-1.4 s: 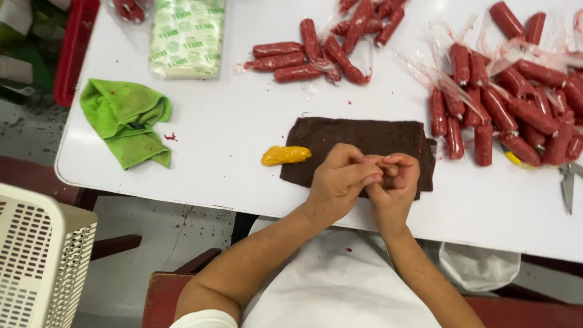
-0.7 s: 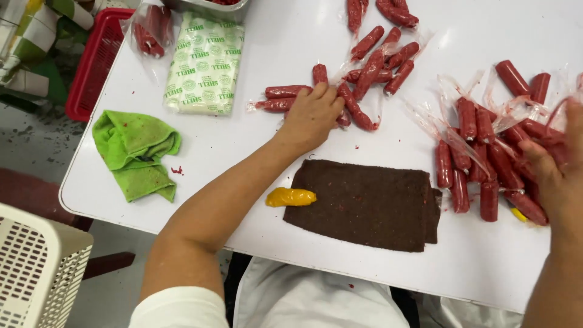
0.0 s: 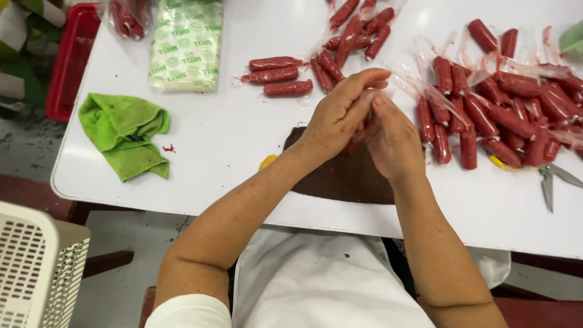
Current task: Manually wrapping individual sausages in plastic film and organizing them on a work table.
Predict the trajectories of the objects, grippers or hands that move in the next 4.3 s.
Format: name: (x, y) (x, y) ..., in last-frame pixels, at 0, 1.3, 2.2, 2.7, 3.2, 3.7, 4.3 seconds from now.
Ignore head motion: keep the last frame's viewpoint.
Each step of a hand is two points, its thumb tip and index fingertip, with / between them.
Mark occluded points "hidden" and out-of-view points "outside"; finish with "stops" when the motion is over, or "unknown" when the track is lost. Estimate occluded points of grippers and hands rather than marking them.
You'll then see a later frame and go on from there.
red sausage in plastic film: (357, 135) (342, 199) (339, 167) (354, 187) (368, 169) (493, 128) (473, 96)
red sausage in plastic film: (288, 88) (288, 88) (288, 88) (288, 88) (288, 88) (287, 85) (346, 186)
left hand: (373, 95)/(388, 86) (316, 237)/(321, 248) (342, 187)/(343, 199) (363, 208)/(353, 182) (358, 166)/(362, 162) (289, 104)/(293, 92) (343, 176)/(347, 162)
right hand: (381, 103)/(364, 108) (322, 234)/(316, 233) (352, 187)/(349, 187) (355, 193)/(350, 189) (351, 166)/(362, 153) (485, 114)/(483, 117) (374, 154)/(353, 167)

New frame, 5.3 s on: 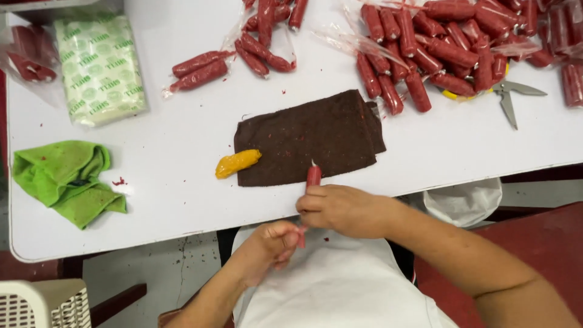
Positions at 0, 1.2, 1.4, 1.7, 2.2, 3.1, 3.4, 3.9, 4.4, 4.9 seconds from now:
red sausage in plastic film: (312, 182) (304, 169) (308, 164) (308, 174) (316, 144) (435, 5) (435, 5) (435, 5) (435, 5) hidden
red sausage in plastic film: (202, 76) (202, 76) (202, 76) (202, 76) (202, 76) (209, 74) (289, 153) (304, 159) (322, 160) (298, 184)
left hand: (295, 235)/(299, 244) (318, 178)/(311, 159) (322, 178)/(311, 165) (330, 185)/(319, 159) (316, 138)/(316, 129) (204, 72)/(172, 30) (275, 153)/(261, 120) (300, 109)/(323, 123) (323, 142)/(322, 161) (288, 232)/(293, 239)
right hand: (313, 224)/(311, 226) (316, 173)/(318, 173) (320, 174)/(317, 171) (322, 178)/(316, 175) (309, 142)/(323, 124) (282, 191)/(272, 161) (301, 150)/(288, 163) (321, 139)/(321, 162) (326, 162)/(325, 175) (300, 221)/(290, 222)

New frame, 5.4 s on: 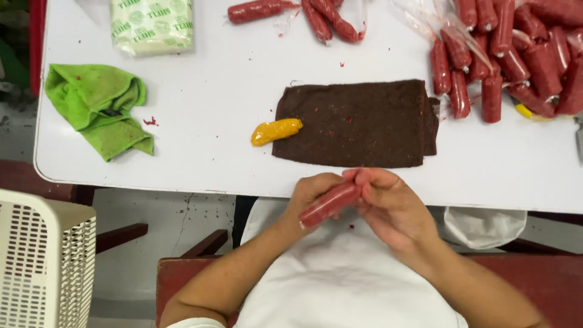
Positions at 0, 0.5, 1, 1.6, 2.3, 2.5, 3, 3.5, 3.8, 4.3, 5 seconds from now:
red sausage in plastic film: (329, 204) (347, 123) (369, 162) hidden hidden hidden hidden hidden hidden hidden hidden
red sausage in plastic film: (255, 10) (255, 10) (255, 10) (255, 10) (306, 80) (346, 153) (364, 168) (343, 168) (333, 167) (330, 259) (359, 153)
left hand: (348, 198)/(348, 192) (351, 141)/(351, 154) (376, 168)/(363, 155) (390, 138)/(392, 145) (302, 76)/(306, 54) (339, 149)/(345, 117) (376, 113)/(371, 159) (350, 156)/(354, 189) (297, 212)/(313, 212) (335, 223)/(335, 222) (358, 145)/(344, 163)
right hand: (361, 188)/(357, 185) (364, 145)/(363, 145) (375, 164)/(366, 165) (375, 141)/(368, 134) (348, 136)/(341, 115) (372, 115)/(359, 115) (366, 164)/(356, 175) (366, 166)/(357, 187) (317, 201)/(318, 200) (364, 248)/(361, 248) (370, 157)/(362, 161)

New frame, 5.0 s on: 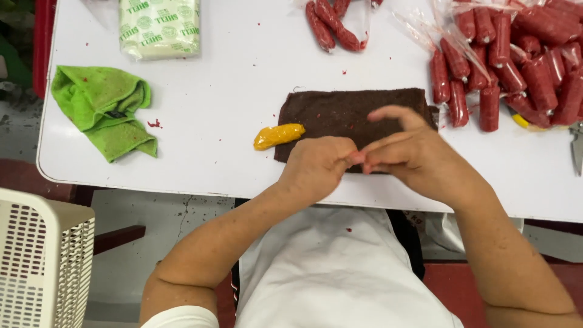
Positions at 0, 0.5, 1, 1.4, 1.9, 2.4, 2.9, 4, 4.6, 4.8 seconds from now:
red sausage in plastic film: (359, 159) (366, 154) (371, 155) (375, 157) (485, 119) (573, 40) stops
red sausage in plastic film: outside outside outside outside outside (377, 86) (367, 128) (352, 250) (352, 136) (367, 166)
left hand: (359, 151)/(344, 169) (363, 161)/(356, 153) (386, 168)/(397, 161) (423, 101)/(427, 109) outside (400, 80)/(391, 80) (387, 72)/(391, 110) (326, 247)/(319, 244) (361, 163)/(360, 178) (366, 165)/(363, 183)
right hand: (370, 164)/(362, 167) (366, 162)/(363, 149) (382, 161)/(362, 133) (401, 140)/(375, 149) (520, 78)/(500, 94) (438, 44)/(420, 21) (370, 132)/(364, 126) (353, 248)/(341, 253) (364, 158)/(362, 155) (375, 175)/(372, 176)

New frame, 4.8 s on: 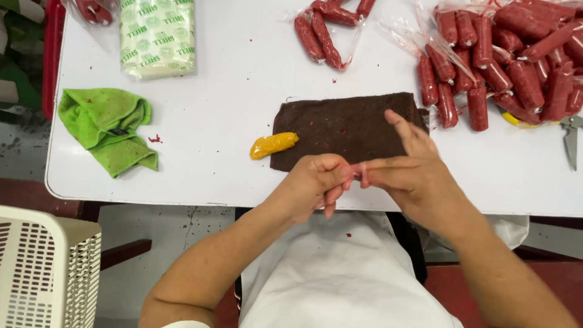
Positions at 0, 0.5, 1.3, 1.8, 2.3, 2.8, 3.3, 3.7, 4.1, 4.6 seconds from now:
red sausage in plastic film: (309, 38) (309, 38) (306, 47) (325, 136) (346, 171) (362, 172) (327, 177) (340, 246) (317, 157) (359, 184)
left hand: (353, 171)/(351, 188) (367, 175)/(355, 161) (299, 38)/(295, 46) (329, 138)/(318, 118) (347, 113)/(363, 161) (379, 151)/(367, 185) (318, 220)/(317, 231) (315, 221)/(318, 221) (346, 179)/(351, 183) (359, 192)/(355, 188)
right hand: (362, 180)/(359, 182) (359, 169)/(353, 162) (450, 87)/(458, 75) (358, 123)/(345, 108) (357, 160)/(349, 166) (367, 170)/(353, 179) (320, 219)/(311, 208) (350, 250)/(343, 246) (344, 160)/(344, 157) (363, 188)/(355, 194)

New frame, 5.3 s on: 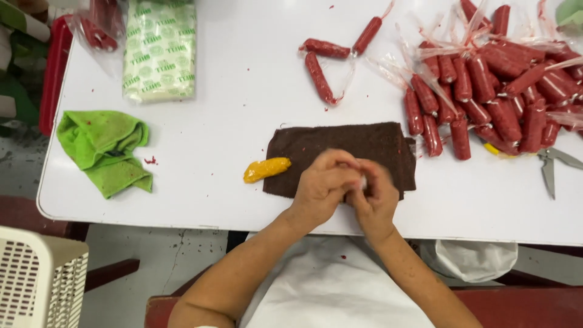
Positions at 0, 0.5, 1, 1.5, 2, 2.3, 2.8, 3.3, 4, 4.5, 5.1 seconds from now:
red sausage in plastic film: (357, 182) (481, 80) stops
red sausage in plastic film: (326, 48) (333, 45) (377, 167) (391, 181) (399, 213) (386, 201) (375, 199) (354, 207) (323, 258) (340, 186) (337, 178)
left hand: (360, 183)/(364, 182) (320, 57)/(331, 32) (364, 143)/(384, 141) (374, 129)/(374, 119) (388, 158)/(384, 152) (397, 191)/(391, 171) (397, 184)/(388, 167) (298, 189)/(304, 185) (332, 243)/(341, 239) (352, 197)/(351, 210) (272, 190)/(268, 166)
right hand: (351, 181)/(358, 163) (477, 93)/(485, 74) (399, 125)/(381, 117) (415, 144)/(416, 115) (392, 183)/(390, 154) (411, 166)/(426, 123) (394, 186)/(384, 187) (349, 213)/(342, 211) (361, 239)/(360, 237) (354, 188)/(351, 187) (361, 168)/(339, 166)

